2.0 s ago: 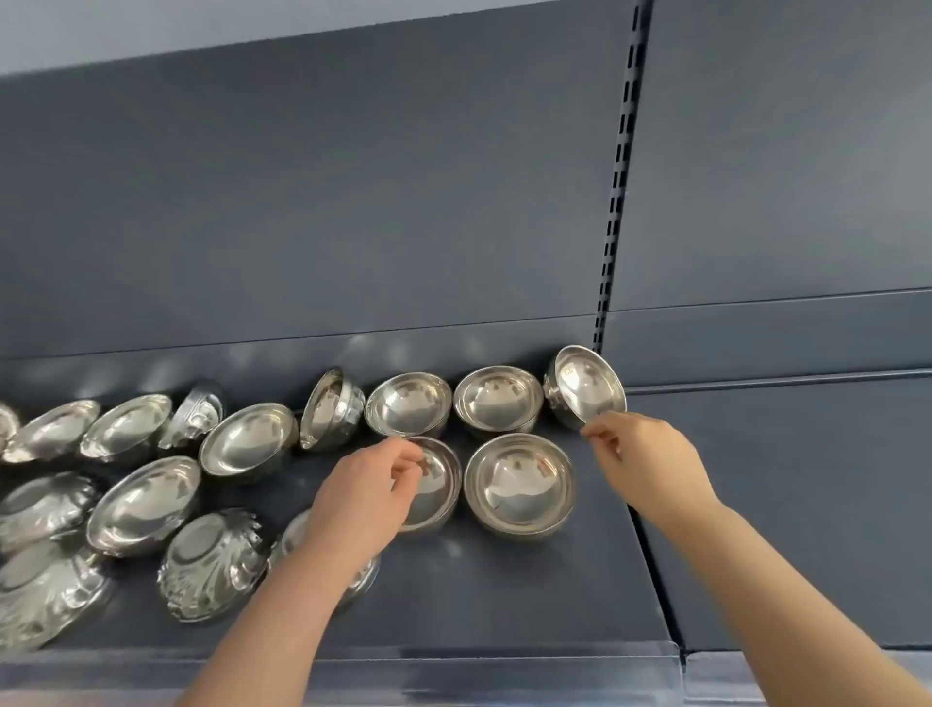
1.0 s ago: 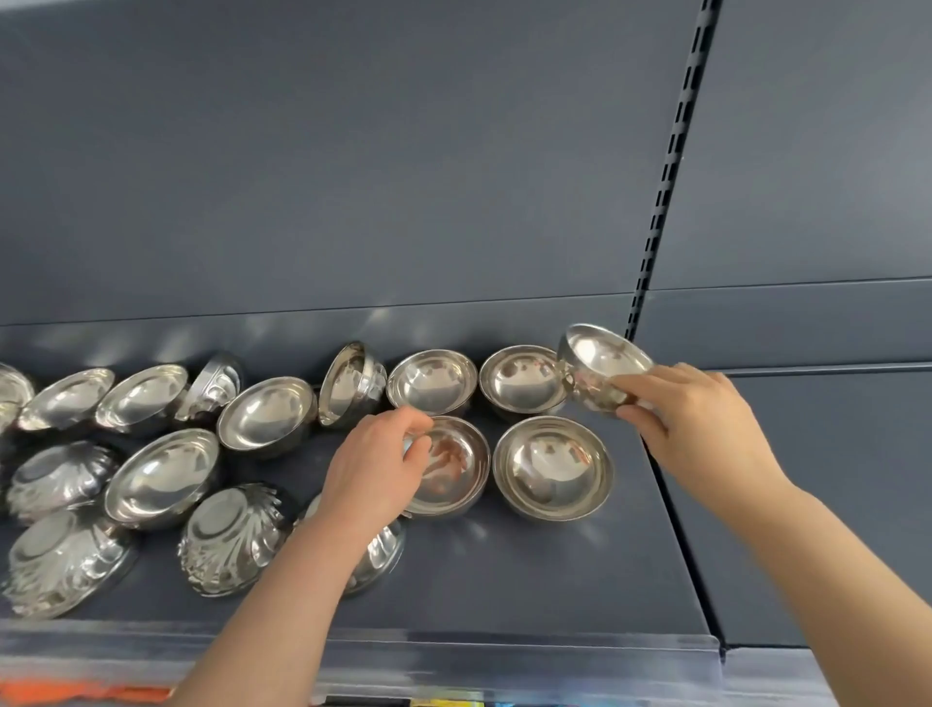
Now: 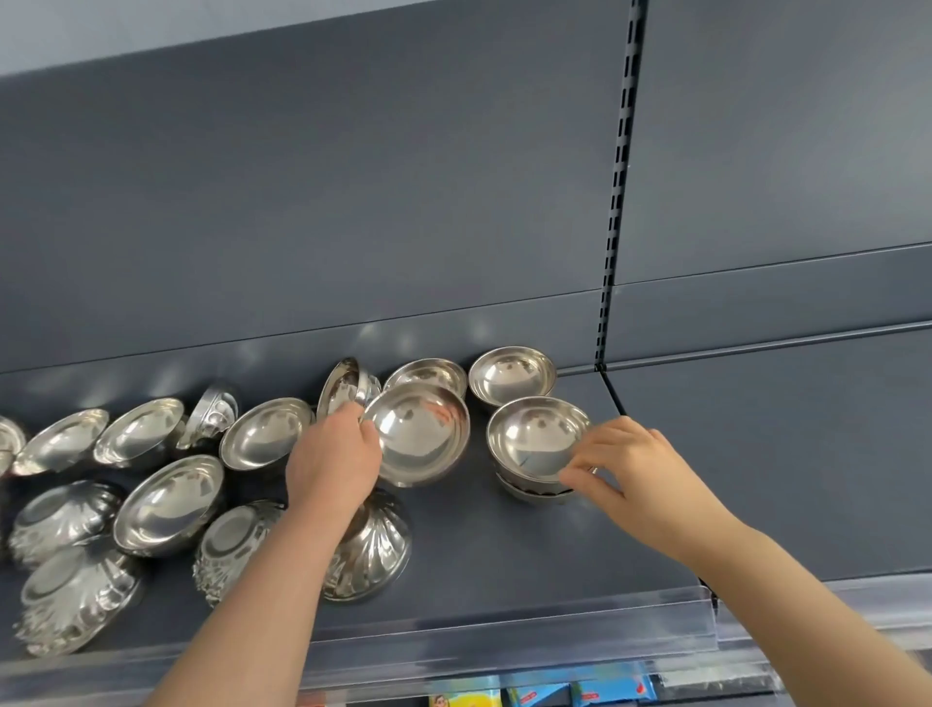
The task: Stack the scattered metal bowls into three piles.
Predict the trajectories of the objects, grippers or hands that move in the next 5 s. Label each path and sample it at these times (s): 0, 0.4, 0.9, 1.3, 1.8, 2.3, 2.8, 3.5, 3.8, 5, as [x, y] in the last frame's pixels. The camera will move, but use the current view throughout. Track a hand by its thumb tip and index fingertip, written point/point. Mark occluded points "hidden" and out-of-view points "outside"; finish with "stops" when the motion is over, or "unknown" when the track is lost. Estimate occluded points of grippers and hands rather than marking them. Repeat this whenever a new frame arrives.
steel bowl: [539, 442] [534, 468] stops
steel bowl: [417, 433] [530, 403] [534, 434] [529, 435] [546, 391] stops
steel bowl: [511, 376] [511, 376] [511, 376] [510, 370] [573, 316] [540, 416] [557, 368] stops
steel bowl: [427, 378] [427, 378] [427, 378] [427, 378] [427, 378] [427, 378] [424, 393] [488, 333] [523, 378] [543, 344]
left hand: [356, 415]/[360, 440] [473, 361]/[473, 371] [485, 400]/[478, 422] [491, 384]/[484, 412] [463, 398]/[465, 429] [442, 409]/[449, 438] [407, 415]/[409, 428] [436, 354]/[455, 364] [479, 367]/[489, 397] [490, 417]/[490, 402]
right hand: [562, 472]/[569, 486] [615, 426]/[595, 414] [594, 377]/[584, 375] [551, 372]/[558, 396] [631, 318]/[615, 338] [588, 382]/[591, 418] [611, 474]/[589, 432] [561, 433]/[580, 411] [562, 436]/[583, 408] [584, 445]/[590, 449]

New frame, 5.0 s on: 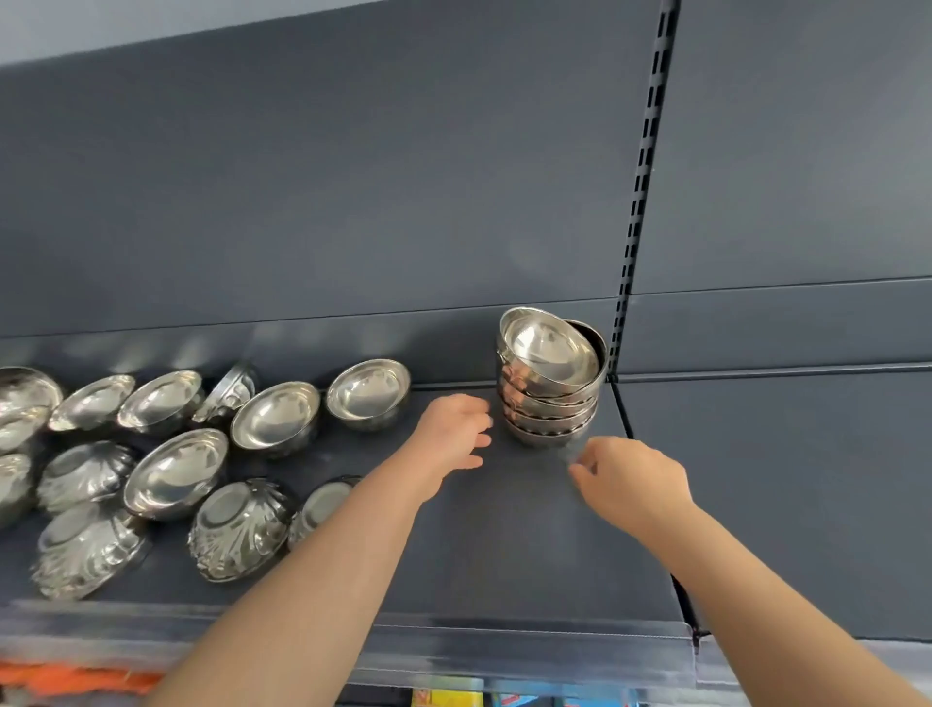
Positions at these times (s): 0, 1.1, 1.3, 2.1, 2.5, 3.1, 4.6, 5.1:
steel bowl: [367, 394] [367, 394] [367, 394] [367, 394] [370, 388] [374, 421] [359, 465] [359, 465]
steel bowl: [323, 512] [324, 504] [358, 475] [386, 465] [390, 464] [390, 485] stops
steel bowl: [240, 529] [240, 529] [240, 529] [240, 529] [240, 529] [240, 529] [240, 529] [175, 539]
steel bowl: [176, 474] [176, 474] [176, 474] [176, 474] [176, 474] [176, 474] [176, 474] [155, 476]
left hand: [484, 420]/[488, 405] [298, 442]/[323, 432] [343, 465]/[358, 423] [341, 445]/[338, 467] [343, 400]/[338, 402] [318, 415]/[333, 392] [131, 462]/[135, 437] [124, 466]/[115, 484]
right hand: [578, 459]/[586, 463] [315, 506]/[363, 438] [380, 443]/[382, 455] [404, 441]/[416, 425] [413, 446]/[425, 445] [436, 447]/[441, 424] [222, 513]/[299, 484] [174, 572]/[225, 476]

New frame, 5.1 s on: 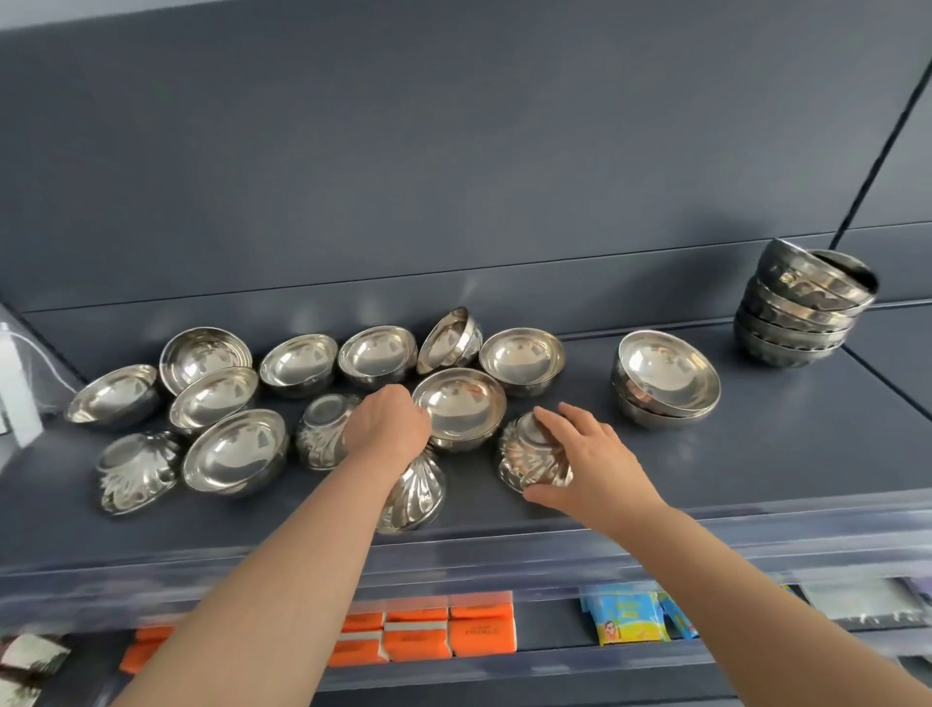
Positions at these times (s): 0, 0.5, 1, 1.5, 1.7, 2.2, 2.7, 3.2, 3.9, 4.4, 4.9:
steel bowl: [521, 360] [521, 360] [521, 360] [521, 360] [521, 360] [521, 360] [521, 360] [521, 360] [537, 349] [594, 269] [689, 309]
steel bowl: [536, 453] [559, 428] [564, 445] [573, 458] [572, 455] [688, 360] stops
steel bowl: [459, 408] [466, 401] [488, 416] [488, 416] [475, 419] [568, 403] [660, 325] [694, 341] [687, 335] stops
left hand: [409, 405]/[406, 421] [414, 387]/[413, 402] [509, 400]/[508, 368] [432, 388]/[423, 372] [417, 416]/[418, 406] [495, 387]/[495, 400] [571, 336]/[580, 344] [630, 340]/[629, 352] [541, 364]/[543, 378] [567, 302]/[575, 299] [657, 301]/[666, 311]
right hand: [522, 489]/[536, 402] [564, 411]/[577, 406] [593, 398]/[580, 421] [594, 435]/[610, 445] [597, 440]/[615, 433] [742, 362]/[744, 357] [734, 348]/[731, 351] [732, 355]/[721, 373] [722, 407]/[715, 424] [704, 379]/[752, 339] [709, 375]/[749, 317]

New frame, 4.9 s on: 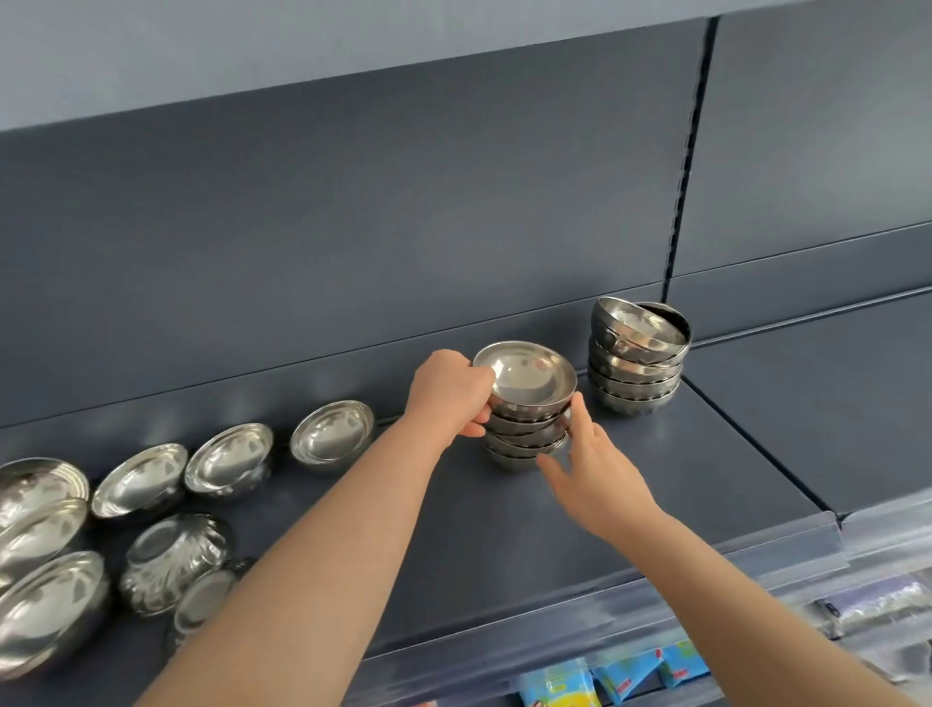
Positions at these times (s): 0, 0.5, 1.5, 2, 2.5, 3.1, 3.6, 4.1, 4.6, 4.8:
steel bowl: [332, 434] [332, 434] [346, 448] [383, 478] [372, 490] [365, 515] stops
steel bowl: [175, 561] [175, 561] [175, 561] [175, 561] [175, 561] [175, 561] [175, 561] [175, 561] [194, 549] [194, 521]
steel bowl: [208, 602] [208, 602] [223, 611] [265, 568] [279, 478] [356, 479] [330, 498] stops
steel bowl: [47, 614] [47, 614] [47, 614] [47, 614] [47, 614] [47, 614] [47, 614] [47, 614] [73, 604] [85, 600]
left hand: [479, 381]/[491, 390] [419, 419]/[433, 420] [253, 617]/[251, 532] [312, 595]/[281, 503] [255, 431]/[292, 440] [301, 462]/[303, 465] [220, 490]/[220, 530] outside [63, 598]/[63, 569] [87, 579]/[87, 554]
right hand: [539, 449]/[571, 384] [512, 497]/[517, 485] [350, 495]/[331, 482] [381, 515]/[362, 518] [364, 520]/[353, 492] [425, 506]/[407, 493] [311, 534]/[289, 535] [137, 600]/[132, 537] [146, 607]/[169, 525] [124, 549]/[200, 497]

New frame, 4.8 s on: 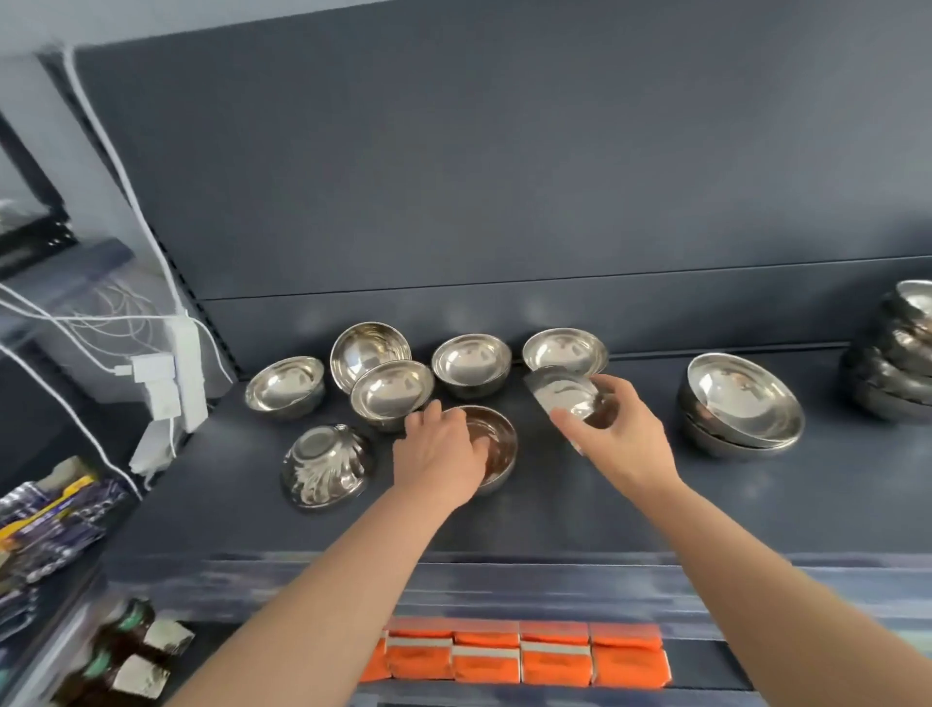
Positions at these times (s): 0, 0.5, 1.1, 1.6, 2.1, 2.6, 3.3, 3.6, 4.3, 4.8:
steel bowl: [735, 439] [735, 439] [735, 439] [735, 439] [735, 439] [735, 439] [735, 439] [728, 435] [713, 425] [716, 402]
steel bowl: [565, 353] [565, 353] [565, 353] [581, 354] [713, 347] [726, 358] stops
steel bowl: [571, 401] [670, 368] [752, 391] [742, 388] [721, 380] stops
steel bowl: [475, 448] [458, 443] [458, 443] [458, 443] [458, 443] [458, 443] [488, 438] [619, 332] [731, 343] [734, 326]
left hand: [482, 430]/[461, 410] [619, 358]/[605, 380] [606, 354]/[579, 359] [571, 381]/[568, 383] [681, 340]/[684, 356] [559, 372]/[563, 390] [425, 412]/[427, 452] [526, 377]/[535, 403] [707, 405]/[683, 379] [703, 386]/[663, 369]
right hand: [553, 408]/[586, 379] [709, 364]/[706, 372] [812, 373]/[801, 405] [801, 394]/[781, 396] [783, 378]/[781, 382] [712, 410]/[682, 404] [533, 434]/[528, 440] [679, 335]/[665, 327] [814, 327]/[793, 358] [793, 414]/[777, 429]

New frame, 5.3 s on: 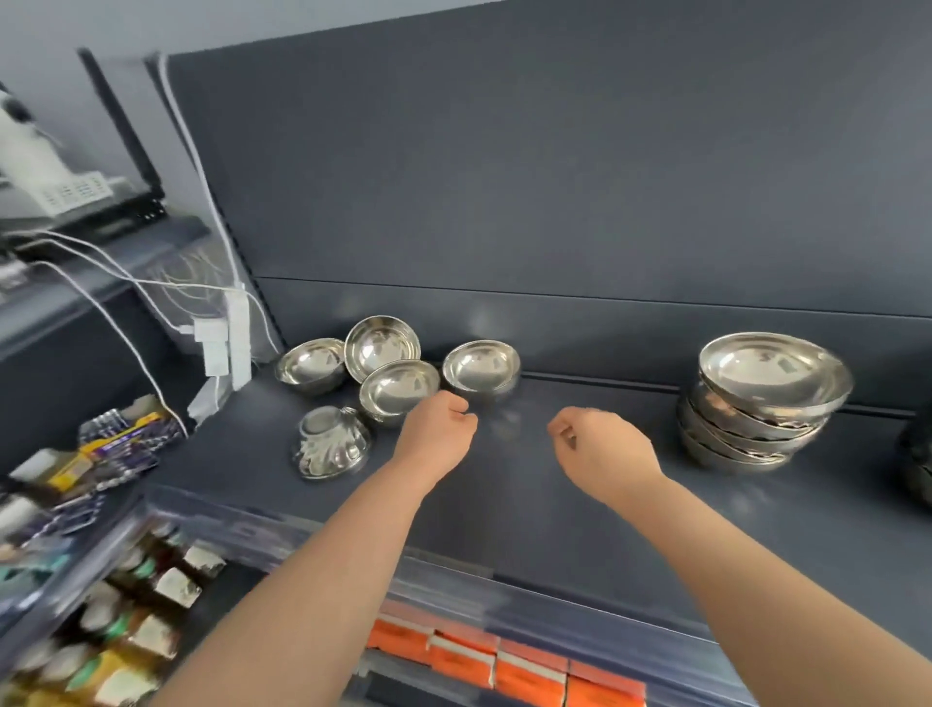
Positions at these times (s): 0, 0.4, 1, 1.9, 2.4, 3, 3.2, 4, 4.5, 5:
steel bowl: [481, 370] [478, 368] [474, 397] [465, 409] [460, 416] [460, 416] [460, 416] [460, 416] [460, 416] hidden
steel bowl: [399, 392] [399, 392] [409, 357] [453, 387] [453, 387] [453, 387] [453, 387] [453, 387] [453, 387] hidden
steel bowl: [382, 347] [382, 347] [382, 347] [382, 347] [382, 347] [382, 347] [375, 345] [415, 315] [467, 359] [447, 350]
steel bowl: [332, 442] [332, 442] [332, 442] [332, 442] [306, 437] [327, 407] [380, 352] [438, 357] [408, 362] [408, 362]
left hand: [470, 417]/[472, 406] [344, 379]/[341, 380] [368, 347]/[366, 364] [317, 377]/[326, 395] [277, 410]/[296, 411] [331, 385]/[320, 411] [352, 335]/[368, 361] [369, 312]/[367, 322] [434, 324]/[432, 352] [286, 361]/[266, 354]
right hand: [569, 430]/[551, 426] [482, 400]/[476, 374] [464, 423]/[472, 420] [420, 407]/[406, 404] [298, 472]/[307, 406] [354, 384]/[365, 385] [444, 342]/[440, 369] [523, 353]/[516, 392] [527, 361]/[526, 373] [392, 376]/[391, 374]

